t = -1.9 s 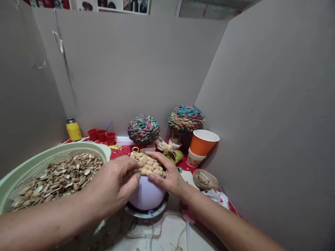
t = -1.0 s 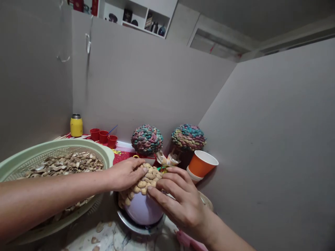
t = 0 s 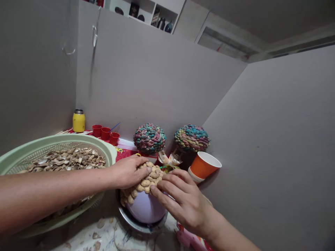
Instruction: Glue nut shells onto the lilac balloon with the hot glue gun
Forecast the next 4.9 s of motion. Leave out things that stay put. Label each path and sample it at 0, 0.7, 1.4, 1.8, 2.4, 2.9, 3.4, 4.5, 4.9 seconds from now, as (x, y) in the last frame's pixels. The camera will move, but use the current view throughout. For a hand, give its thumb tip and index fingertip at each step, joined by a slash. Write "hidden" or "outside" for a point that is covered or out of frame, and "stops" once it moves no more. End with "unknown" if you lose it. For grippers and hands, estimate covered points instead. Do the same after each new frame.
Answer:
lilac balloon partly covered with nut shells: (143, 195) (143, 194) (145, 191) (145, 191) (145, 190) (146, 190) (145, 190) (142, 181) (142, 181)
pink hot glue gun: (189, 238) (189, 238) (189, 238) (189, 238) (189, 238) (189, 238) (189, 238) (191, 226) (187, 225)
left hand: (152, 169)/(152, 164) (152, 168)/(151, 160) (154, 182)/(153, 159) (153, 181)/(149, 157) (155, 181)/(150, 158) (154, 178)/(151, 157) (154, 182)/(150, 158) outside outside
right hand: (160, 194)/(152, 192) (163, 191)/(156, 188) (160, 186)/(156, 166) (163, 185)/(161, 175) (163, 184)/(162, 183) (165, 185)/(162, 183) (164, 185)/(161, 184) (203, 246)/(198, 241) (197, 246)/(189, 224)

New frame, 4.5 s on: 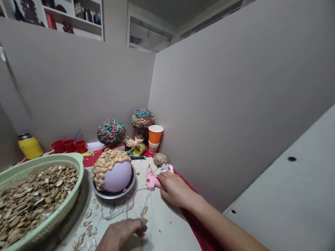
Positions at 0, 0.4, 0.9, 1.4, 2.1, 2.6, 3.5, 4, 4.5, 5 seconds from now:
pink hot glue gun: (151, 179) (151, 180) (188, 159) (151, 140) (142, 152) (137, 155) (137, 155) (139, 164) (137, 167) (134, 174)
left hand: outside/(147, 227) (131, 244)/(137, 223) (134, 249)/(142, 232) (120, 221)/(128, 203) (119, 212)/(122, 197) (124, 226)/(131, 217) (52, 169)/(53, 171) (55, 179)/(56, 173) (67, 171)/(69, 171) (117, 184)/(118, 186)
right hand: (161, 186)/(159, 185) (160, 188)/(154, 179) (172, 167)/(171, 159) (141, 139)/(141, 144) (131, 155)/(133, 159) (127, 159)/(128, 164) (126, 160)/(126, 170) (126, 169)/(128, 178) (124, 173)/(127, 184) (120, 182)/(120, 189)

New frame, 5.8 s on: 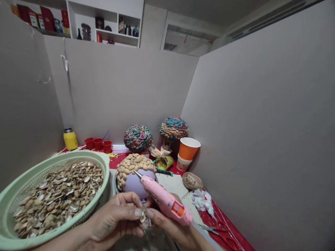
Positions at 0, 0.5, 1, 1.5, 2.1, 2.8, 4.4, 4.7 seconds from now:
pink hot glue gun: (164, 199) (176, 171) (172, 170) (169, 169) (170, 170) (172, 179) (189, 208) hidden
nut shell: (143, 215) (136, 175) hidden hidden hidden (156, 190) (152, 197) (150, 194)
left hand: (145, 213)/(141, 209) (134, 180)/(136, 175) (140, 173)/(144, 167) (139, 172)/(144, 163) (139, 172)/(142, 161) (157, 192)/(155, 186) (151, 195)/(148, 190) (150, 194)/(146, 187)
right hand: (146, 210)/(147, 211) (164, 175)/(162, 182) unknown

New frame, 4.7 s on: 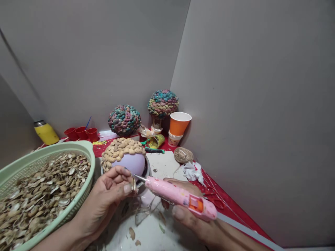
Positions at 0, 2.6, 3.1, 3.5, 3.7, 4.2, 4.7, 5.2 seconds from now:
nut shell: (133, 185) (132, 182) (130, 181) (130, 179) (129, 178) (131, 182) (134, 186) (132, 183)
left hand: (133, 185)/(129, 177) (132, 183)/(124, 174) (131, 181)/(122, 172) (129, 180)/(121, 171) (128, 178)/(120, 169) (131, 181)/(123, 172) stops

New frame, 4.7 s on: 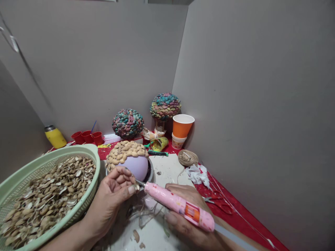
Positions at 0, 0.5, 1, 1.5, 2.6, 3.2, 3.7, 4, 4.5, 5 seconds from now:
nut shell: (137, 187) (135, 184) (134, 181) (134, 180) (132, 178) (132, 181) (134, 183) (135, 184) (138, 188) (119, 176)
left hand: (136, 186)/(129, 177) (135, 184)/(128, 175) (135, 182)/(127, 173) (134, 180)/(125, 172) (131, 179)/(125, 171) (132, 180)/(126, 173) (134, 184)/(127, 175) (135, 184)/(128, 176) (136, 187)/(130, 177) (118, 176)/(109, 170)

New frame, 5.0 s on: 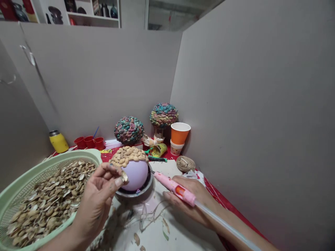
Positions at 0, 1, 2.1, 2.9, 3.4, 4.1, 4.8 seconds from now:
lilac balloon partly covered with nut shells: (130, 167) (130, 167) (131, 170) (134, 169) (135, 170) (131, 171) (125, 173)
nut shell: (125, 177) (119, 173) (123, 164) hidden hidden hidden hidden
left hand: (124, 177)/(116, 171) (118, 174)/(109, 170) (121, 167)/(123, 166) (128, 163)/(133, 164) (128, 165)/(133, 168) (127, 150)/(127, 143) (128, 154)/(128, 147)

